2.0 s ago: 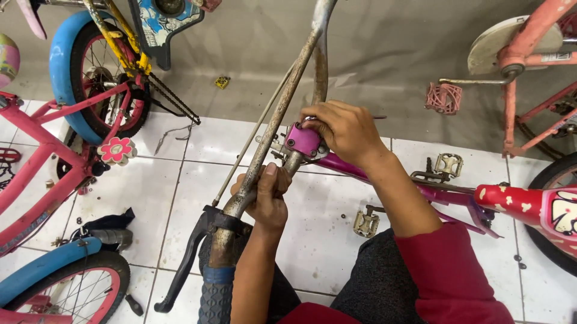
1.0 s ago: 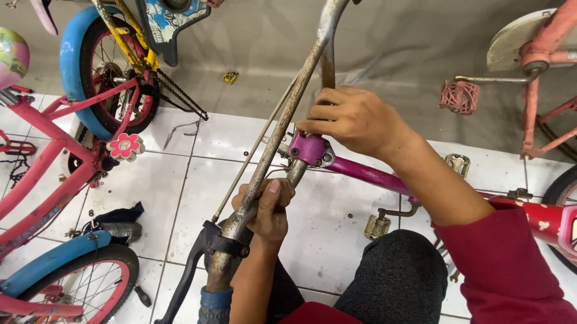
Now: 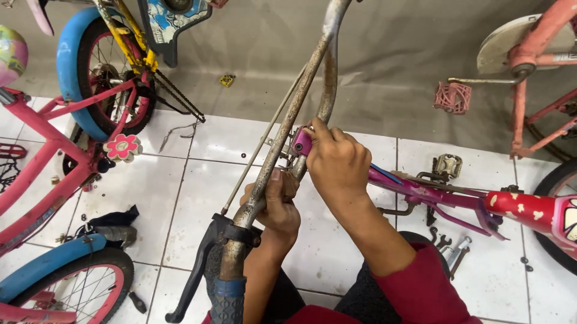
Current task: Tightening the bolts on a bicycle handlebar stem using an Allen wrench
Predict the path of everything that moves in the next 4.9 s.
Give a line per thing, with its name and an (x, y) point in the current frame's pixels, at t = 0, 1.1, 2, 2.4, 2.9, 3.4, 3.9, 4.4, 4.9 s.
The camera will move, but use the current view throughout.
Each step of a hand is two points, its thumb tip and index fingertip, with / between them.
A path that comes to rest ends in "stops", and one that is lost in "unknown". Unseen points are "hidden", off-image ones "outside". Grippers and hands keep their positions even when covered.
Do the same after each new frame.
long metal Allen wrench: (375, 168) (366, 140) (363, 97) (369, 159) (328, 148) (328, 154) (368, 123) (366, 103) (366, 142)
rusty bicycle handlebar with purple stem clamp: (304, 142) (310, 131) (311, 131) (312, 130) (313, 132) (309, 128) (314, 128) stops
left hand: (274, 172)/(285, 204) (273, 155)/(285, 184) (278, 156)/(286, 185) (274, 156)/(285, 182) (272, 160)/(284, 187) (270, 153)/(283, 183) (281, 149)/(287, 179) (282, 153)/(283, 173) (277, 146)/(282, 172)
right hand: (309, 129)/(316, 120) (328, 139)/(326, 133) (329, 143)/(326, 136) (328, 145)/(323, 137) (320, 148)/(324, 144) (320, 156)/(318, 151) (335, 135)/(328, 131) (335, 122)/(324, 131) (335, 135)/(325, 138)

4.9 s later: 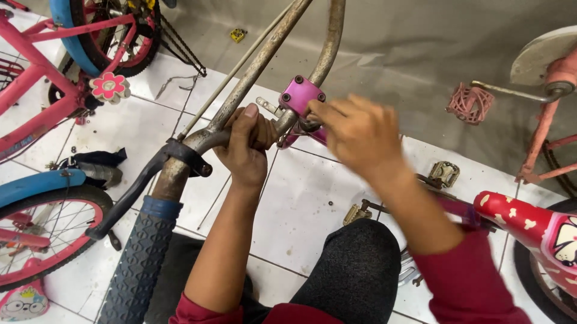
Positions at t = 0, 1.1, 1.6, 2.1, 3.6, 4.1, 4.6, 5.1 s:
long metal Allen wrench: (356, 126) (348, 85) (353, 71) (347, 61) (352, 179) (343, 98) (356, 74) (340, 65)
rusty bicycle handlebar with purple stem clamp: (301, 95) (284, 92) (288, 92) (290, 96) (293, 99) (282, 98) (286, 100) (288, 105)
left hand: (251, 110)/(253, 141) (239, 110)/(245, 134) (242, 112)/(244, 137) (244, 121)/(245, 143) (238, 117)/(244, 151) (236, 118)/(243, 149) (238, 120)/(244, 153) (243, 129)/(247, 160)
right hand: (321, 111)/(312, 113) (316, 102)/(300, 93) (310, 103)/(298, 102) (319, 100)/(297, 105) (299, 119)/(309, 110) (295, 112)/(290, 106) (299, 115)/(303, 113) (304, 121)/(302, 118)

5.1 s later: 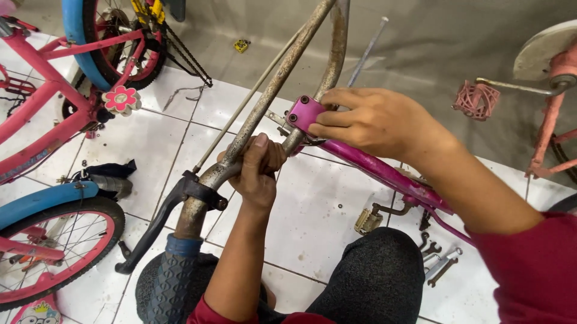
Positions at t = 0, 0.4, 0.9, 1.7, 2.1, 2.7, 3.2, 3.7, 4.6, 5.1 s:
long metal Allen wrench: (355, 74) (361, 74) (321, 123) (323, 120) (366, 89) (352, 74) (383, 159) (374, 134) (355, 81) (356, 77)
left hand: (261, 138)/(265, 169) (255, 140)/(261, 171) (258, 136)/(270, 172) (261, 142)/(265, 164) (263, 141)/(265, 162) (257, 138)/(255, 160) (252, 133)/(256, 168) stops
right hand: (320, 129)/(318, 126) (321, 125)/(317, 125) (315, 124)/(321, 114) (327, 122)/(316, 109) (322, 117)/(309, 112) (327, 123)/(311, 120) (334, 134)/(321, 119) (311, 131)/(314, 120) (308, 122)/(313, 121) (312, 124)/(315, 120)

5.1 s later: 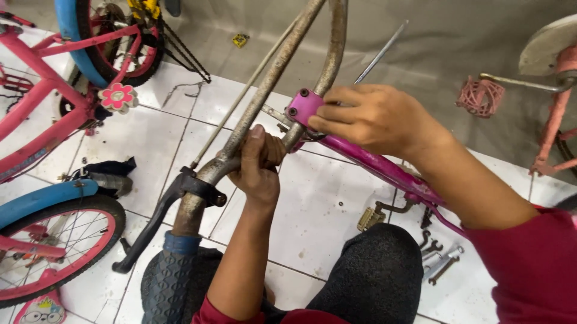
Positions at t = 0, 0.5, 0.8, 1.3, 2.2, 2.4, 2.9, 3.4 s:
long metal Allen wrench: (363, 75) (360, 68) (396, 117) (322, 122) (374, 96) (370, 82) (367, 68) (368, 58)
left hand: (256, 131)/(262, 164) (258, 140)/(263, 173) (252, 141)/(259, 174) (260, 135)/(273, 171) (263, 138)/(278, 172) (268, 139)/(283, 171) (278, 141)/(286, 172) (270, 140)/(280, 169)
right hand: (318, 123)/(320, 119) (326, 121)/(319, 122) (334, 123)/(323, 120) (318, 120)/(325, 119) (323, 113)/(317, 106) (324, 115)/(324, 114) (329, 111)/(328, 111) (330, 109)/(328, 107)

